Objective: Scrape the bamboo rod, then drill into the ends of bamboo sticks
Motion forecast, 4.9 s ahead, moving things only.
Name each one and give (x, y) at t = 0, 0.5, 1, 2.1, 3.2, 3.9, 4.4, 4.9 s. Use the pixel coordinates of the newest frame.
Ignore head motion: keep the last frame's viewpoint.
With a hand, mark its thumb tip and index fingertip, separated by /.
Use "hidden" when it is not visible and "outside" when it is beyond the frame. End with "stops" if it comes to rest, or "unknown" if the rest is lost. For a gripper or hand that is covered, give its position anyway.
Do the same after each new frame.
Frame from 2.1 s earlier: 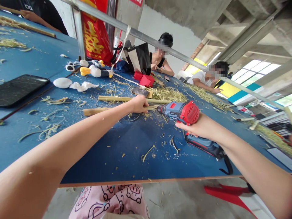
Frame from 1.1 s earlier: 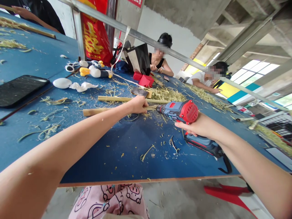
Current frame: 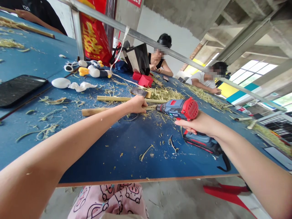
red and blue cordless drill: (184, 113) (183, 114) (175, 116) (204, 116) (206, 106) (204, 106) (203, 105) (180, 107)
pale bamboo stick: (109, 109) (110, 109) (109, 110) (131, 108) (149, 106) (146, 105) (142, 105) (127, 107)
left hand: (144, 112)/(140, 110) (144, 112)/(140, 109) (145, 112)/(141, 111) (144, 110)/(144, 110) (129, 110)/(127, 105) (118, 106)/(117, 104) (116, 108)/(118, 102) (116, 109)/(120, 103)
right hand: (174, 124)/(189, 127) (174, 125)/(187, 126) (170, 125)/(177, 125) (191, 122)/(193, 123) (192, 105)/(189, 105) (191, 106)/(187, 102) (186, 110)/(184, 110) (172, 118)/(173, 117)

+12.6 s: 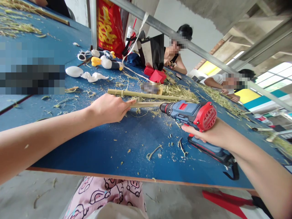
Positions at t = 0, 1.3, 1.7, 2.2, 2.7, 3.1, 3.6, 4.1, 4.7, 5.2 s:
red and blue cordless drill: (194, 118) (195, 117) (193, 117) (195, 116) (194, 114) (193, 114) (192, 115) (191, 115) (190, 115) (187, 112)
right hand: (182, 125)/(192, 127) (182, 125)/(188, 127) (182, 126)/(185, 125) (182, 125)/(191, 128) (181, 124)/(191, 128) (181, 126)/(193, 129) (180, 125)/(194, 129) unknown

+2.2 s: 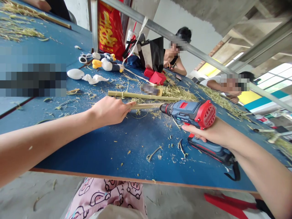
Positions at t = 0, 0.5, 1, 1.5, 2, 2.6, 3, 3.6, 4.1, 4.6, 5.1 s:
red and blue cordless drill: (194, 117) (193, 115) (192, 116) (191, 116) (190, 116) (189, 116) (186, 114) (230, 122) (228, 109) (234, 113) (231, 113)
pale bamboo stick: (138, 106) (138, 106) (138, 106) (138, 106) (138, 106) (137, 106) (138, 106) (147, 101) (153, 100) (144, 98) (148, 99)
left hand: (128, 109)/(134, 100) (128, 109)/(133, 100) (128, 109)/(134, 100) (128, 109)/(134, 101) (128, 109)/(134, 101) (128, 109)/(133, 101) (129, 109)/(134, 101) (124, 103)/(136, 96) (125, 101)/(123, 97) (123, 97)/(106, 94) (122, 100)/(121, 96)

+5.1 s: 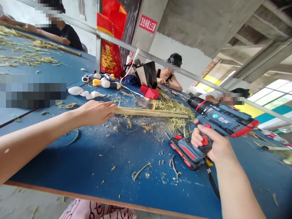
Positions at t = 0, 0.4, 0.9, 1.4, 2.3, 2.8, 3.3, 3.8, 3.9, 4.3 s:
red and blue cordless drill: (214, 126) (208, 122) (183, 120) (185, 124) (184, 124) (181, 125) stops
pale bamboo stick: (139, 113) (143, 114) (131, 114) (130, 115) stops
left hand: (114, 113)/(114, 110) (120, 115)/(114, 114) (122, 116)/(116, 116) (123, 118)/(116, 118) (124, 119)/(117, 119) (123, 120)/(118, 117) (123, 120)/(118, 118) stops
right hand: (197, 124)/(195, 124) (189, 124)/(188, 125) (170, 128)/(182, 135) (171, 131)/(185, 141) (170, 133)/(185, 140) unknown

